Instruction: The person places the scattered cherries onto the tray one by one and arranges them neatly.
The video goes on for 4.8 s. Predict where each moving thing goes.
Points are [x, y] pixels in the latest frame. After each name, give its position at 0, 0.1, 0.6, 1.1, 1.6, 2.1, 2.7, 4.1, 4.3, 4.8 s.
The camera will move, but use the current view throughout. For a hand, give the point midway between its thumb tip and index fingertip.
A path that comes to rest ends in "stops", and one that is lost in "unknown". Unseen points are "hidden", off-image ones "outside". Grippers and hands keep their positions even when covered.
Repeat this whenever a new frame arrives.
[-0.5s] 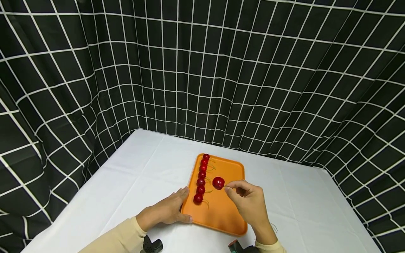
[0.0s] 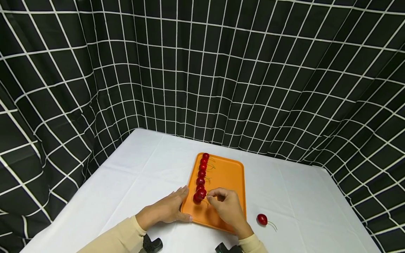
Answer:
red cherry with stem: [201, 193] [200, 196] [196, 203] [196, 207] stops
red cherry with stem: [262, 219] [262, 219] [262, 219] [262, 219] [262, 219] [262, 219] [262, 219] [261, 218] [261, 219] [271, 207]
right hand: [211, 198] [210, 200] [206, 206] [205, 209] [207, 208] [223, 190] [281, 179] [269, 223] [271, 223] [281, 212]

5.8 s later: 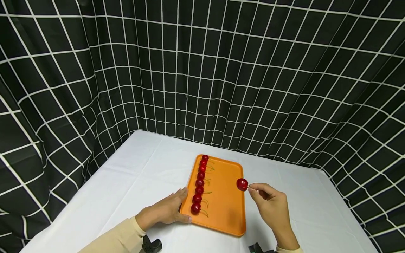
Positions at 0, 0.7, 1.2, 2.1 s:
red cherry with stem: [242, 184] [200, 199] [194, 212] [192, 215]
right hand: [253, 189] [210, 201] [204, 213] [202, 218]

